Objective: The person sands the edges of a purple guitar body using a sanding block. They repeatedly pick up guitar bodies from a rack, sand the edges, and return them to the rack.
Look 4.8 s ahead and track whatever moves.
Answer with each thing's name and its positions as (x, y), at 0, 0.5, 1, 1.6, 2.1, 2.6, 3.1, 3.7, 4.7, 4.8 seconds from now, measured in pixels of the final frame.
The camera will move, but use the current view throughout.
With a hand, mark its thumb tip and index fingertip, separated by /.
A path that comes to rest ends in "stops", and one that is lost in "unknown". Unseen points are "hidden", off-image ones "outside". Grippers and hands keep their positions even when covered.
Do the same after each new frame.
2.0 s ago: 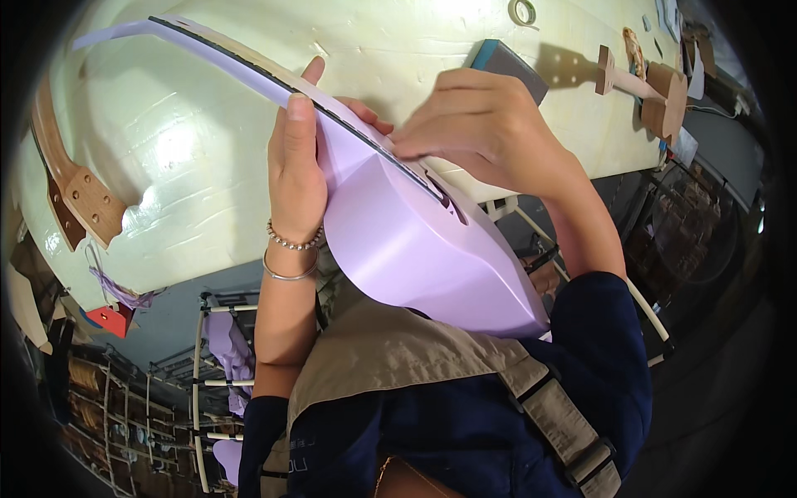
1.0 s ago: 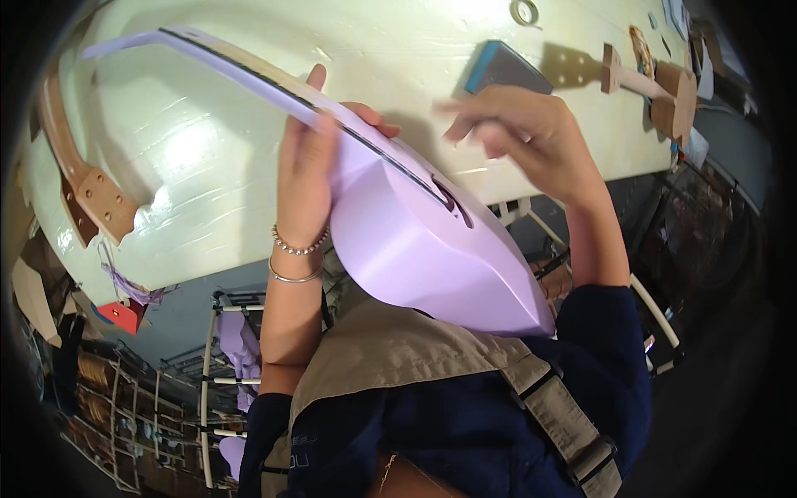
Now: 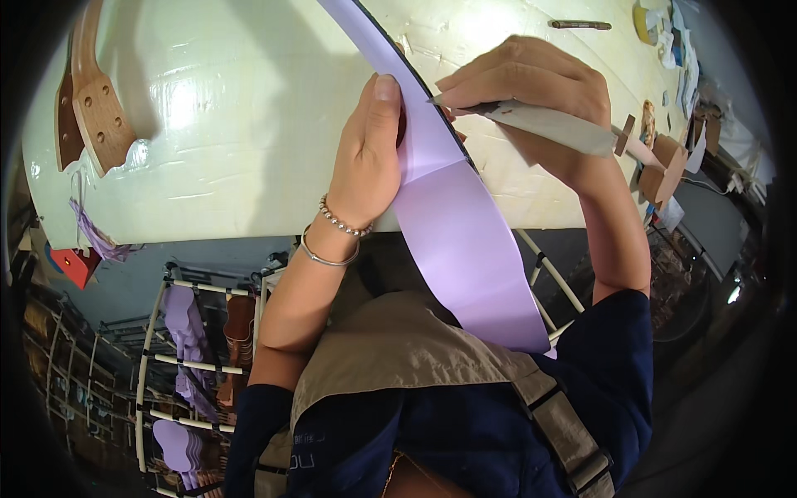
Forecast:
purple guitar (ukulele) body with neck: (446, 209) (446, 208) (444, 205) (444, 208) (438, 215) (433, 223) (439, 223) (439, 219) (452, 189) (453, 187)
gray and blue sanding block: (521, 146) (521, 146) (521, 146) (521, 146) (537, 126) (511, 170) (505, 178) (504, 160) (419, 26) outside
flat metal scraper knife: (529, 120) (524, 106) (540, 157) (556, 124) (484, 15) stops
left hand: (380, 79)/(410, 71) (379, 75)/(421, 95) (382, 74)/(408, 63) (390, 78)/(400, 57) (428, 111)/(391, 60) (382, 77)/(383, 58) (390, 77)/(392, 55) (383, 76)/(389, 52) (403, 87)/(414, 69) (404, 89)/(417, 72)
right hand: (473, 110)/(461, 91) (471, 98)/(461, 88) (491, 148)/(482, 124) (496, 122)/(494, 110) (528, 153)/(536, 95) (522, 203)/(520, 120) (504, 197)/(493, 157) (490, 168)/(478, 125) outside outside

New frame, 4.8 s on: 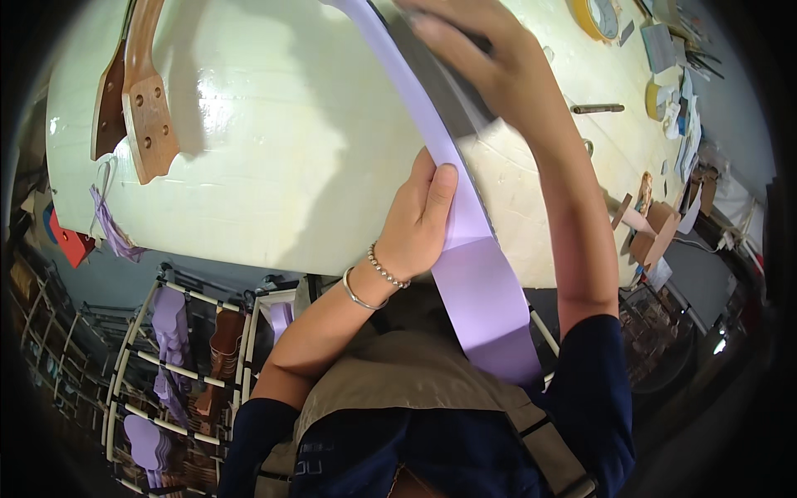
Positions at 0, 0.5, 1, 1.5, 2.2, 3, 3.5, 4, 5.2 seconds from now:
purple guitar (ukulele) body with neck: (471, 255) (468, 256) (473, 254) (472, 252) (646, 106) (534, 169) (522, 156) (510, 143) (519, 117)
gray and blue sanding block: (446, 75) (438, 81) (498, 165) (411, 13) (663, 273) (505, 265) (506, 265) (518, 205) (529, 164)
left hand: (445, 168)/(451, 146) (444, 172)/(444, 137) (445, 166)/(443, 128) (448, 161)/(446, 129) (648, 225)/(665, 228) (615, 146)/(628, 82) unknown
right hand: (428, 34)/(419, 9) (421, 34)/(416, 8) (482, 152)/(467, 112) outside (681, 298)/(688, 250) (503, 268)/(521, 239) (500, 268)/(520, 240) (515, 201)/(529, 167) (539, 146)/(543, 117)

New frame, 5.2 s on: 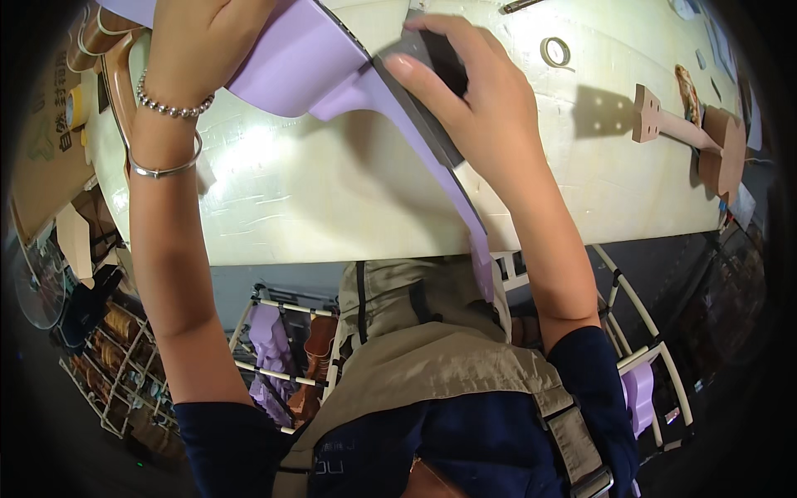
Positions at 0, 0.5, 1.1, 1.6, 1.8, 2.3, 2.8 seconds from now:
purple guitar (ukulele) body with neck: (311, 68) (312, 44) (302, 30) (284, 40) (303, 32) (298, 40) outside
gray and blue sanding block: (423, 93) (402, 65) (379, 35) (517, 117) (534, 129) stops
flat metal scraper knife: hidden outside outside outside (425, 15) outside hidden
right hand: (395, 71)/(425, 37) (367, 36)/(389, 11) (343, 9)/outside (510, 90)/(508, 67) (425, 16)/(415, 6) outside unknown

